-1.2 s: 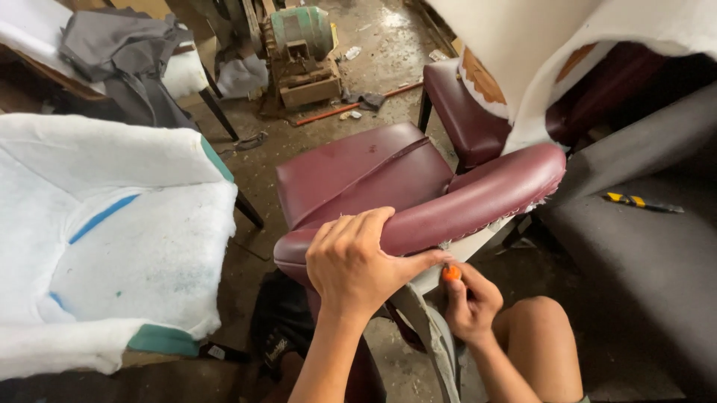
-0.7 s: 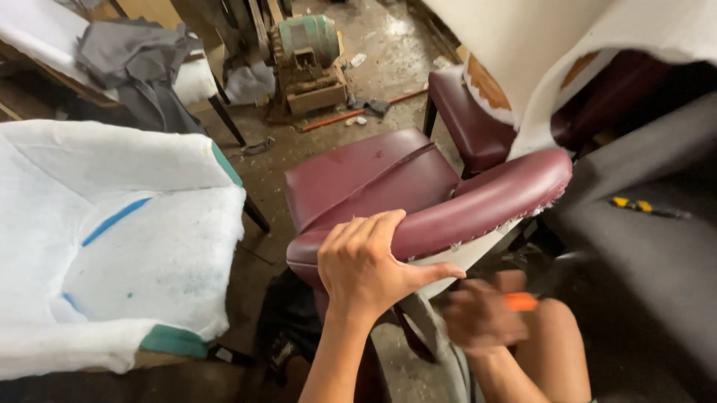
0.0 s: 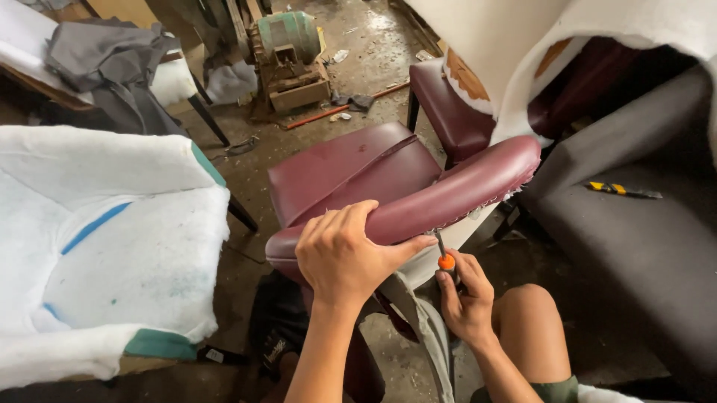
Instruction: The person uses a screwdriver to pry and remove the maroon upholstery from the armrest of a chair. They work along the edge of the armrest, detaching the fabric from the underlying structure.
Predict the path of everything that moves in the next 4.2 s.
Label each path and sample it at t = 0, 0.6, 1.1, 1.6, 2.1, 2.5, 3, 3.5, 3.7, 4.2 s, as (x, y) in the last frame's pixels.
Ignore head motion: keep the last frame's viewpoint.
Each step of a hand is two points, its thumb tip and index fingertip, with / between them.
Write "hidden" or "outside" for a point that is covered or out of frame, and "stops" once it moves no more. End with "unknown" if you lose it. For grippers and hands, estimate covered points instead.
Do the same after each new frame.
orange-handled screwdriver: (446, 262) (465, 245) (527, 259) (465, 255) (455, 260) (571, 253) (463, 259) (461, 253) (467, 253) (468, 251)
left hand: (436, 240)/(373, 211) (439, 239)/(375, 211) (441, 245)/(377, 210) (470, 243)/(401, 204) (476, 238)/(403, 206) (474, 244)/(397, 213) (447, 224)/(406, 196) stops
right hand: (442, 272)/(447, 249) (465, 252)/(467, 233) (525, 251)/(517, 275) (466, 261)/(463, 240) (470, 252)/(452, 280) (577, 243)/(552, 286) (468, 265)/(450, 251) (465, 260)/(449, 246) (467, 257)/(462, 242) (475, 255)/(459, 246)

